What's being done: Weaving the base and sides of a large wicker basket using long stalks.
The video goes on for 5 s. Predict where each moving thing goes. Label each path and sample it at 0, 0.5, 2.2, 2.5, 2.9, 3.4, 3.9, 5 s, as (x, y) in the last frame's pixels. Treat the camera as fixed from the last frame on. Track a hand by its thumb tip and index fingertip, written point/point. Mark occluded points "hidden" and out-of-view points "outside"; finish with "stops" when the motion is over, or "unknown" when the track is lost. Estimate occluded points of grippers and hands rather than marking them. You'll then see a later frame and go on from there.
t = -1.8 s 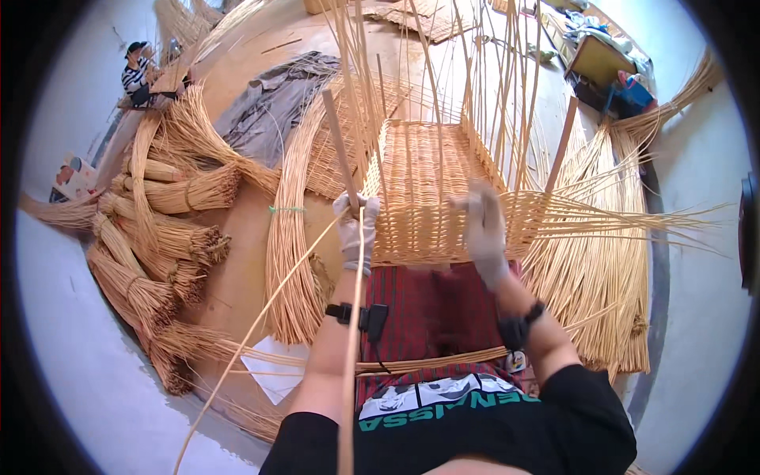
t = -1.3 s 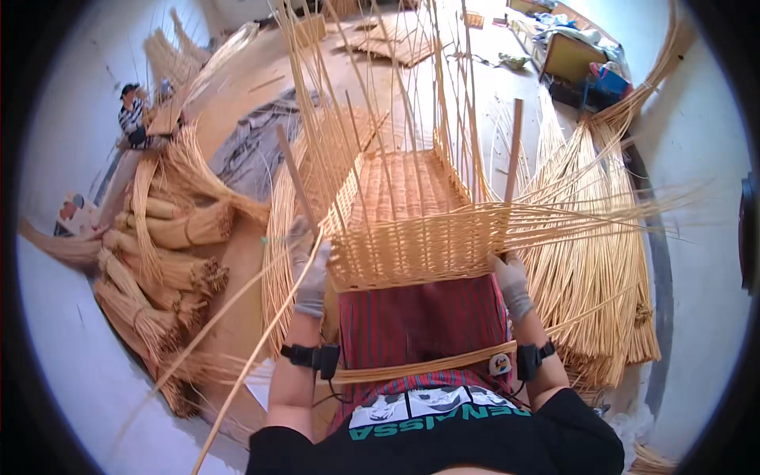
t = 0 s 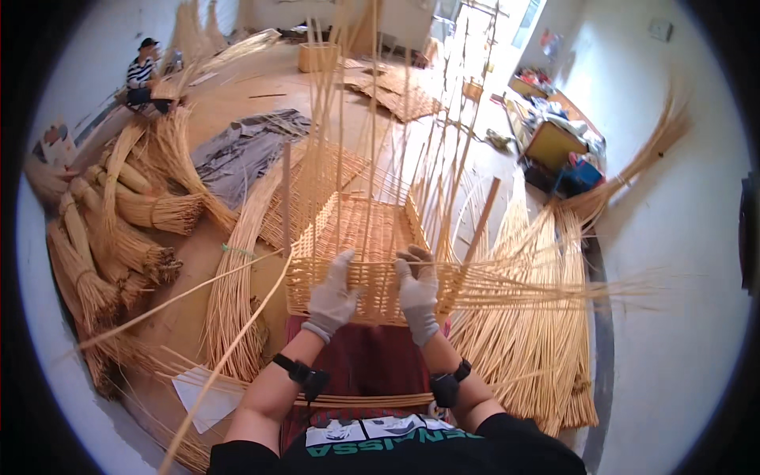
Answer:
long wicker stalk: (226, 356) (226, 356) (462, 240) (392, 377) (449, 211) hidden hidden (457, 250)
left hand: (362, 286)/(348, 249) (367, 272)/(370, 237) (308, 276)/(302, 262) (322, 265)/(318, 248) (332, 285)/(334, 271) (342, 251)/(345, 247) (345, 246)/(338, 246) (416, 253)/(404, 248)
right hand: (389, 257)/(386, 253) (433, 253)/(437, 239) (407, 250)/(413, 244) (360, 334)/(353, 330) (398, 223)/(397, 223) (351, 186)/(351, 160) (414, 253)/(417, 240) (460, 237)/(461, 218)

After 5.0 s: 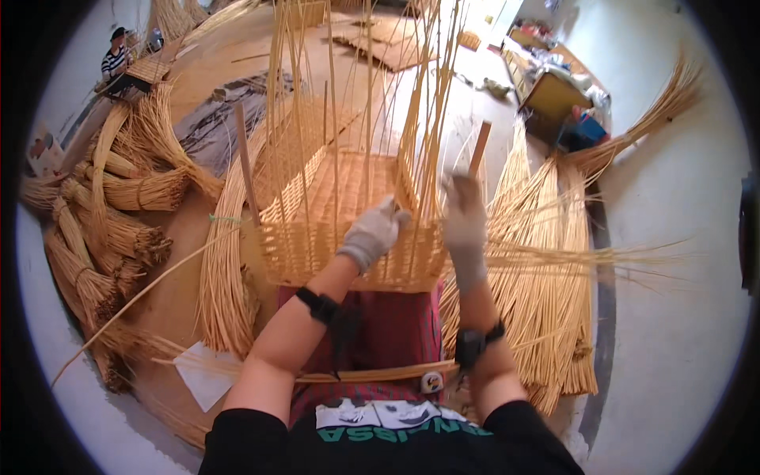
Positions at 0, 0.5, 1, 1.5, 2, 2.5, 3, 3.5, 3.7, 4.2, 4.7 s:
large wicker basket: (350, 226) (357, 232) (347, 226) (334, 220) (333, 212) (346, 223) (343, 222) (337, 222) (347, 228) (352, 229) (363, 225)
long wicker stalk: (442, 209) (434, 224) (444, 218) hidden hidden hidden hidden hidden hidden hidden hidden
long wicker stalk: (142, 294) (142, 294) (142, 294) (136, 309) (282, 169) (309, 181) (341, 195) (387, 207) (427, 213) (525, 229) (600, 244)
left hand: (398, 212)/(386, 206) (405, 206)/(395, 216) (410, 217)/(403, 221) (240, 243)/(239, 233) (235, 177)/(265, 202) (283, 208)/(278, 217) (314, 210)/(307, 202) (344, 225)/(338, 191) (366, 242)/(384, 212) (423, 241)/(444, 209) (395, 218)/(399, 203)
right hand: (447, 192)/(447, 170) (424, 171)/(404, 133) (431, 209)/(433, 209) (252, 258)/(249, 220) (340, 218)/(325, 226) (286, 156)/(288, 142) (382, 220)/(383, 209) (410, 212)/(419, 190) (418, 173)/(420, 149) (502, 171)/(511, 152) (458, 203)/(470, 192)

